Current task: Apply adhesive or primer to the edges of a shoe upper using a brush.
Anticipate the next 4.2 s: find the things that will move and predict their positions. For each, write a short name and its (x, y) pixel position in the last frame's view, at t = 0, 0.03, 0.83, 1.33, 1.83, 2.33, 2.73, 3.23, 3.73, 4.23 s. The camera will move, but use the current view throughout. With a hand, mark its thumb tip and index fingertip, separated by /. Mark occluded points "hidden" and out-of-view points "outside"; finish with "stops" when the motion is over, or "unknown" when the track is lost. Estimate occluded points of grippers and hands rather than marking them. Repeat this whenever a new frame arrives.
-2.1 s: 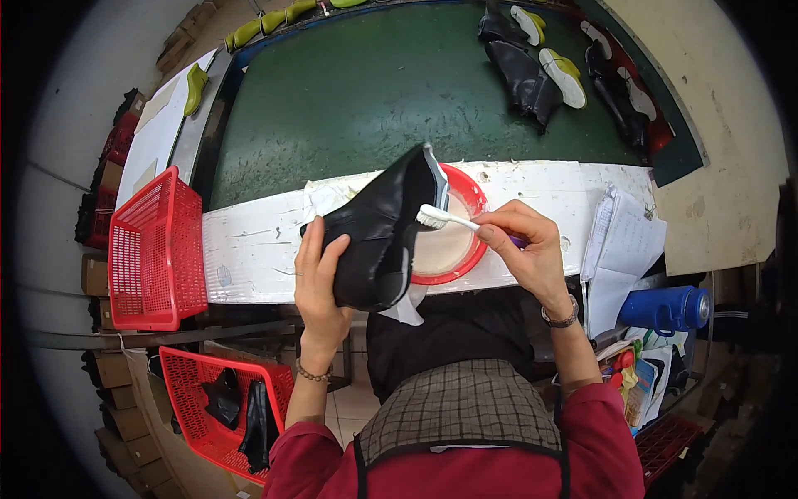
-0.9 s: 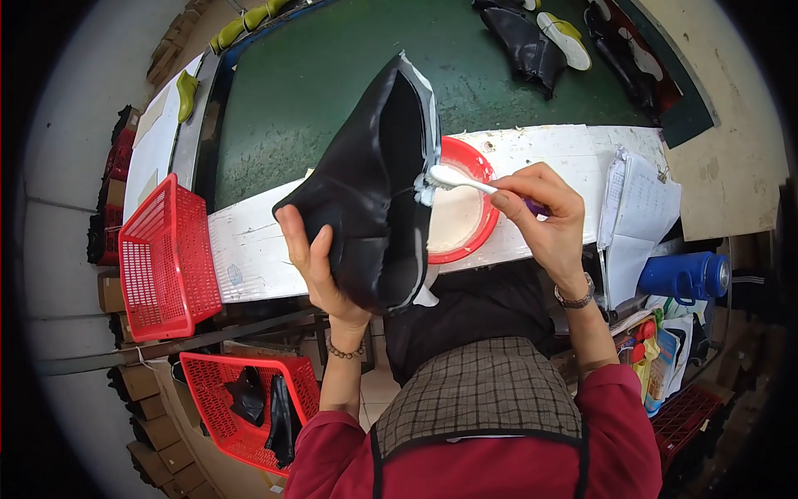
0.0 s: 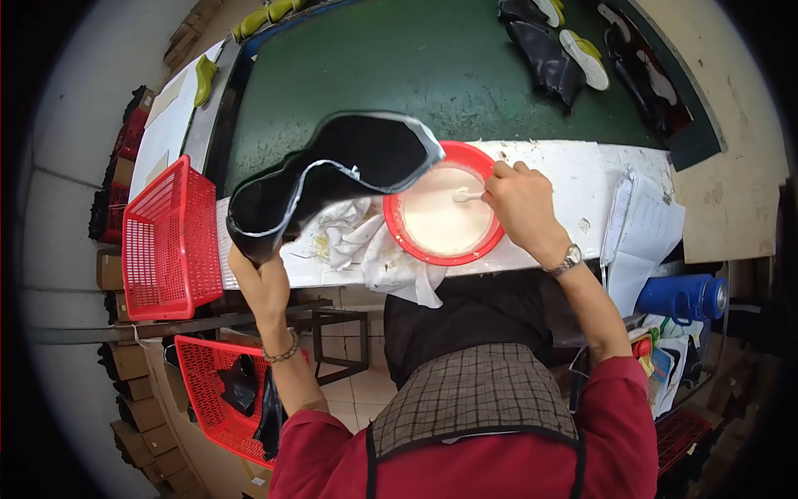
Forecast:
black leather shoe upper: (327, 178) (327, 183) (347, 228) (396, 242) (441, 262) (304, 149) (343, 96) (390, 52) (382, 19) (382, 19)
white and purple toothbrush: (480, 195) (478, 190) (497, 191) (452, 160) (410, 170) (526, 181) (513, 194) (522, 192) (536, 169) (534, 172)
left hand: (274, 238)/(271, 219) (270, 242)/(272, 228) (282, 263)/(282, 225) (318, 264)/(327, 217) (364, 275)/(378, 262) (298, 211)/(302, 202) (345, 127)/(355, 123) (400, 66)/(403, 65) (356, 71)/(358, 52) (254, 382)/(230, 358)
right hand: (491, 195)/(498, 193) (492, 196)/(499, 194) (514, 199)/(514, 181) (470, 166)/(465, 150) (435, 165)/(432, 151) (539, 164)/(538, 185) (527, 175)/(524, 192) (536, 176)/(533, 196) (542, 161)/(537, 164) (543, 164)/(539, 165)

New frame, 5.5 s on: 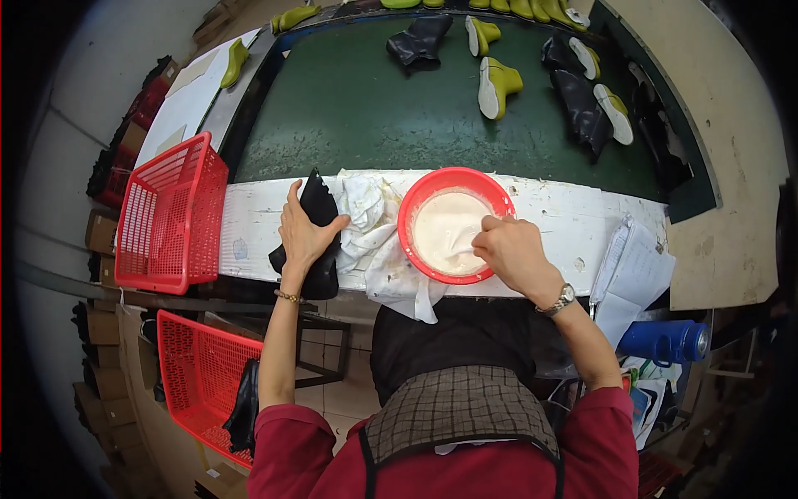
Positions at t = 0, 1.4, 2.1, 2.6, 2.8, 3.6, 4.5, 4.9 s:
white and purple toothbrush: (480, 242) (470, 204) (414, 229) (480, 224) (495, 215) (505, 206) (470, 239) (485, 214)
black leather shoe upper: (314, 237) (377, 230) (370, 162) (360, 179) (372, 184) (413, 195) (387, 148) (340, 211)
left hand: (342, 219)/(298, 181) (364, 181)/(364, 171) (396, 245)/(329, 157) (338, 246)/(315, 187) (346, 255)/(328, 192) (383, 261)/(363, 197) (370, 207)/(335, 159) (303, 273)/(312, 250)
right hand: (482, 252)/(482, 248) (471, 220)/(474, 207) (394, 236)/(397, 221) (489, 230)/(492, 223) (507, 222)/(509, 217) (514, 215)/(516, 204) (482, 246)/(483, 235) (500, 215)/(504, 214)

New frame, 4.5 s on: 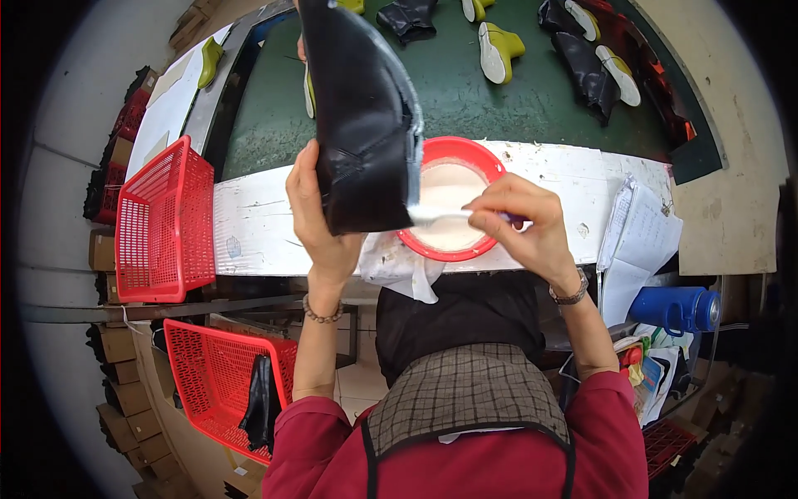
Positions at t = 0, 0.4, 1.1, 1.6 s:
white and purple toothbrush: (461, 213) (477, 183) (496, 163) (475, 155)
black leather shoe upper: (364, 125) (323, 196) (362, 219) (410, 237)
left hand: (352, 189)/(305, 144) (292, 266)/(298, 241) (302, 290)/(324, 253) (340, 297)/(372, 265)
right hand: (476, 220)/(475, 207) (494, 184)/(498, 182) (506, 170)/(507, 158) (493, 156)/(492, 141)

